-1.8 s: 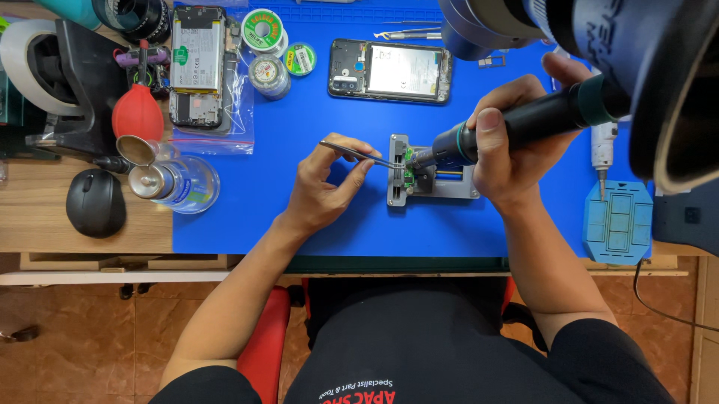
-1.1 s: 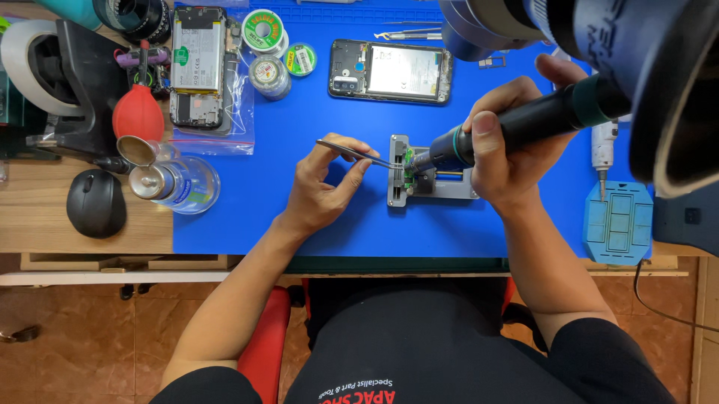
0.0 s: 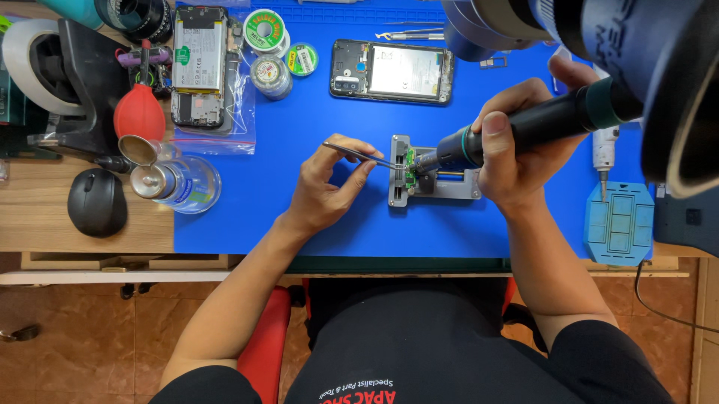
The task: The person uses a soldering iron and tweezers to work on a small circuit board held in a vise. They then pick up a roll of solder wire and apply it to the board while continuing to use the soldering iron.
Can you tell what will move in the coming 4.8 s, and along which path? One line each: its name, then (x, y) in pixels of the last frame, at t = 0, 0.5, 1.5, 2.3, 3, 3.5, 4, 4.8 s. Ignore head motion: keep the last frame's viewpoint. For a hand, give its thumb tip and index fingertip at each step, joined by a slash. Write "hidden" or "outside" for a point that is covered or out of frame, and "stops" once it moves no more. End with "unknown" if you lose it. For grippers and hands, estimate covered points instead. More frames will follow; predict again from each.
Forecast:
right hand: (492, 115)/(552, 74) (492, 117)/(552, 75) (492, 111)/(552, 74) (495, 103)/(551, 61) stops

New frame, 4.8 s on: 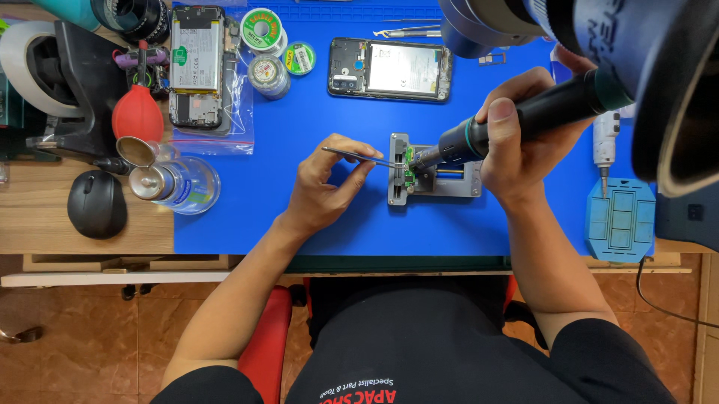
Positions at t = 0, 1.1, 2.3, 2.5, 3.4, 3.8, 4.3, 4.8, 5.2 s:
black hot air gun with teal rings: (531, 116) (532, 116) (530, 126) (601, 133) outside outside outside hidden hidden
curved metal tweezers: (362, 157) (359, 160) (340, 141) (338, 135) (320, 128) (319, 124) (327, 124) (335, 130) (363, 156)
left hand: (372, 162)/(372, 156) (370, 165)/(371, 159) (350, 147)/(349, 136) (346, 141)/(347, 135) (335, 131)/(331, 121) (334, 126)/(329, 116) (339, 128)/(335, 116) (334, 137)/(338, 125) (375, 164)/(368, 159)
right hand: (498, 101)/(553, 67) (501, 100)/(558, 62) (496, 109)/(560, 66) (568, 118)/(666, 89) outside outside outside outside (390, 149)/(389, 142)

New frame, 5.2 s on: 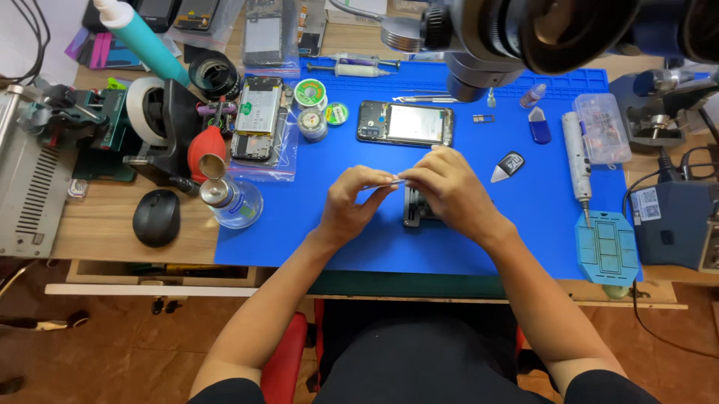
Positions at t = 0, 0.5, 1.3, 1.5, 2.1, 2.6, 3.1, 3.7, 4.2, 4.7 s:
curved metal tweezers: (388, 183) (423, 158) hidden hidden hidden (427, 150) stops
small flat green spool of solder wick: (336, 113) (336, 113) (409, 156) (404, 158) (393, 163) (368, 154) (357, 159) (354, 160) (381, 165) (391, 178)
flux syringe with purple label: (359, 59) (359, 59) (359, 59) (359, 59) (359, 59) (359, 59) (353, 59) (444, 165) (504, 155) (497, 147)
left hand: (398, 186)/(394, 180) (343, 139)/(336, 124) (406, 165)/(397, 142) (405, 160)/(403, 150) (403, 165)/(401, 156) (376, 149)/(378, 142) (363, 156)/(362, 135) (361, 157)/(362, 140) (390, 162)/(397, 147) (400, 180)/(405, 155)
right hand: (408, 179)/(408, 173) (433, 149)/(433, 144) (416, 164)/(408, 155) (418, 159)/(413, 159) (418, 153)/(416, 158) (402, 131)/(395, 122) (365, 59)/(361, 57) (455, 182)/(452, 157) (525, 161)/(543, 135) (514, 128)/(528, 100)

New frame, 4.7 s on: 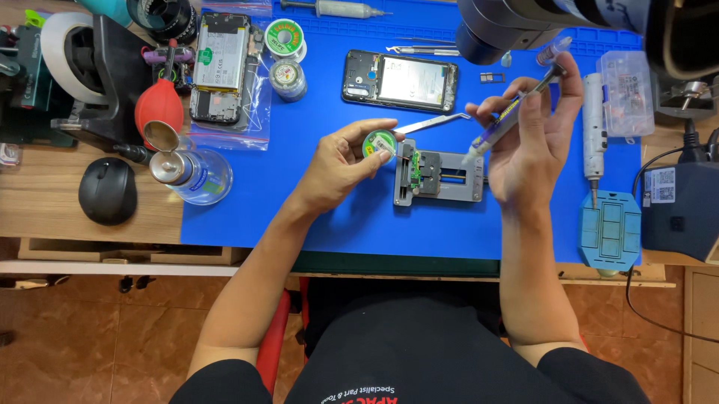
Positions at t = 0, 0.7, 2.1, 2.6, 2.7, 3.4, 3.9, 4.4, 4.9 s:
flux syringe with purple label: (508, 117) (484, 139) (477, 141) stops
right hand: (532, 94)/(553, 57) (518, 104)/(498, 124) (503, 112)/(491, 126) (506, 111)/(494, 128) (506, 112)/(494, 128) (503, 116)/(490, 132) (498, 116)/(487, 133) (500, 117)/(488, 133) (503, 117)/(492, 133)

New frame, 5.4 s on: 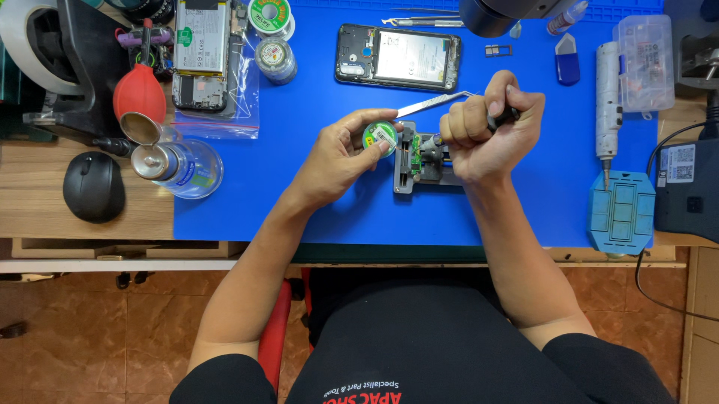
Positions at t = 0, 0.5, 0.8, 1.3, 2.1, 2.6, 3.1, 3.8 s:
small flat green spool of solder wick: (380, 138) (381, 137) (379, 137) (378, 137) (366, 129) (368, 128) (368, 122) (378, 137)
flux syringe with purple label: (481, 125) (483, 124) (480, 127) (494, 107) outside outside outside outside
left hand: (389, 144)/(399, 114) (390, 145)/(398, 113) (387, 145)/(395, 111) (388, 142)/(395, 114) (377, 130)/(379, 105) (379, 131)/(380, 101) (380, 131)/(376, 94) (390, 158)/(380, 110)
right hand: (508, 91)/(492, 115) (509, 91)/(494, 115) (511, 97)/(496, 115) (559, 75)/(525, 88) outside outside (428, 128)/(425, 78) (437, 197)/(454, 132)

